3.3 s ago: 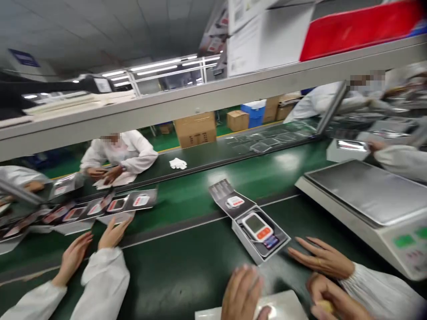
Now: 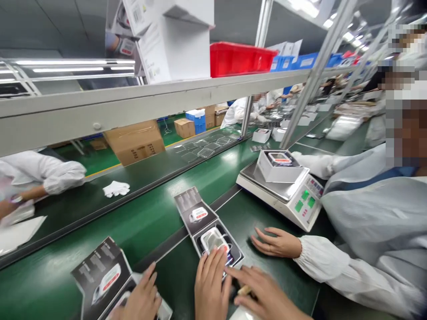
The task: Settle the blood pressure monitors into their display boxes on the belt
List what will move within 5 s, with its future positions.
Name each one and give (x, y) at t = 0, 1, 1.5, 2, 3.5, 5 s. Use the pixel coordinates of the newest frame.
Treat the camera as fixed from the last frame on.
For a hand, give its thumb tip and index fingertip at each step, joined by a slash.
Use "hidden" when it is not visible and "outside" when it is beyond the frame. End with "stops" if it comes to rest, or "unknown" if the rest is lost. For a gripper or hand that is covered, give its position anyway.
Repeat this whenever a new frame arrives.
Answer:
open display box with blood pressure monitor: (211, 238) hidden hidden outside hidden hidden
open display box with blood pressure monitor: hidden (216, 241) (216, 241) (216, 241) (146, 294) outside
open display box with blood pressure monitor: hidden hidden hidden hidden (276, 171) (210, 235)
small yellow-handled tool: (244, 291) hidden hidden outside outside (243, 253)
right hand: (233, 302)/(224, 277) (233, 245)/(234, 242) (241, 256)/(247, 255) outside outside (236, 258)/(243, 256)

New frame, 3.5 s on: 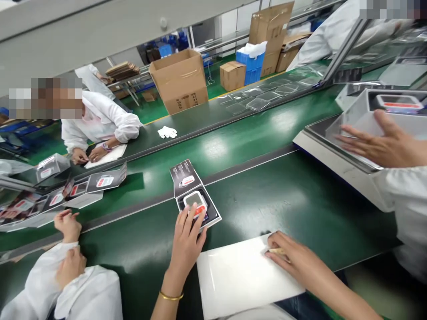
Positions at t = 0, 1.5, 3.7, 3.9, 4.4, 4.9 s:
open display box with blood pressure monitor: (193, 200) (117, 205) hidden hidden hidden hidden
open display box with blood pressure monitor: (388, 118) (250, 179) hidden hidden hidden hidden
open display box with blood pressure monitor: hidden hidden hidden (252, 180) (246, 180) (208, 189)
small yellow-handled tool: (276, 252) (283, 199) (312, 218) (302, 205) (275, 201) (262, 228)
left hand: (205, 228)/(210, 214) (274, 213)/(269, 196) unknown
right hand: (269, 249)/(272, 249) (275, 201)/(281, 202) (293, 217)/(301, 223) (288, 203)/(295, 207) (266, 202)/(269, 204) (251, 227)/(248, 212)

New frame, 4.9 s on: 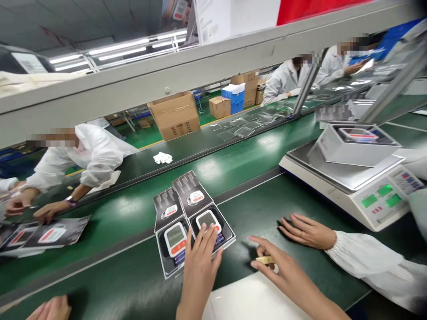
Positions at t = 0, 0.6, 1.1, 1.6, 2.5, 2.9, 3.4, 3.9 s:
open display box with blood pressure monitor: (206, 220) (157, 247) (157, 247) (157, 247) hidden hidden hidden hidden
open display box with blood pressure monitor: (356, 143) (356, 143) (356, 143) (251, 204) (238, 211) (186, 228) (184, 233) (184, 233)
open display box with blood pressure monitor: hidden hidden hidden hidden (346, 150) (346, 150) (346, 150) (241, 213)
small yellow-handled tool: (264, 260) (247, 280) (267, 274) (294, 267) (267, 256) (263, 285) (249, 305) (297, 251)
left hand: (217, 246)/(221, 229) (238, 315)/(236, 285) unknown
right hand: (254, 260)/(248, 242) (247, 277)/(245, 279) unknown

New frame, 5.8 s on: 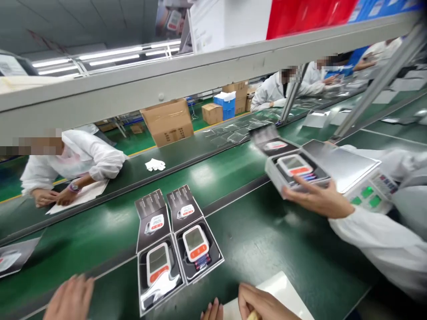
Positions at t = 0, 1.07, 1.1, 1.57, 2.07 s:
open display box with blood pressure monitor: (294, 167) (233, 216) (232, 215) (225, 220) (189, 235)
small yellow-handled tool: (252, 316) (268, 235) (269, 236) (268, 246) (261, 303)
right hand: outside/(249, 317) (263, 236)/(262, 236) (265, 237)/(263, 237) (263, 245)/(256, 225) (253, 302)/(258, 307)

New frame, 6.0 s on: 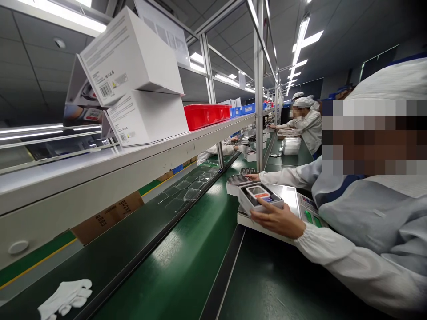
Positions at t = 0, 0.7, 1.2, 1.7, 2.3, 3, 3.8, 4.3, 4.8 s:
open display box with blood pressure monitor: (258, 196) (258, 196) outside outside outside hidden hidden hidden hidden
open display box with blood pressure monitor: hidden hidden (312, 226) (312, 226) (312, 226) (312, 226) outside hidden outside
right hand: (258, 226)/(255, 228) outside outside outside outside unknown

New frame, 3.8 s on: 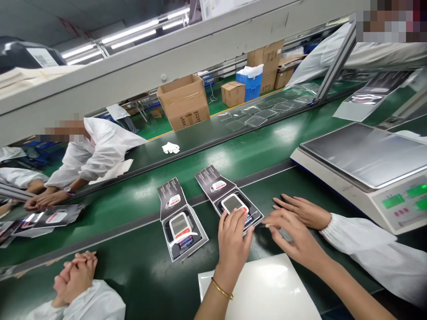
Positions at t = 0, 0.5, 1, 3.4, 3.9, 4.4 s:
open display box with blood pressure monitor: (232, 204) (192, 222) stops
small yellow-handled tool: (252, 286) (252, 274) (238, 306) hidden hidden hidden
left hand: (245, 227)/(256, 214) (200, 253)/(208, 237) outside/(228, 281) (75, 261)/(90, 242) (213, 245)/(216, 234) unknown
right hand: (268, 227)/(258, 224) (248, 273)/(245, 271) (235, 309)/(236, 306) unknown

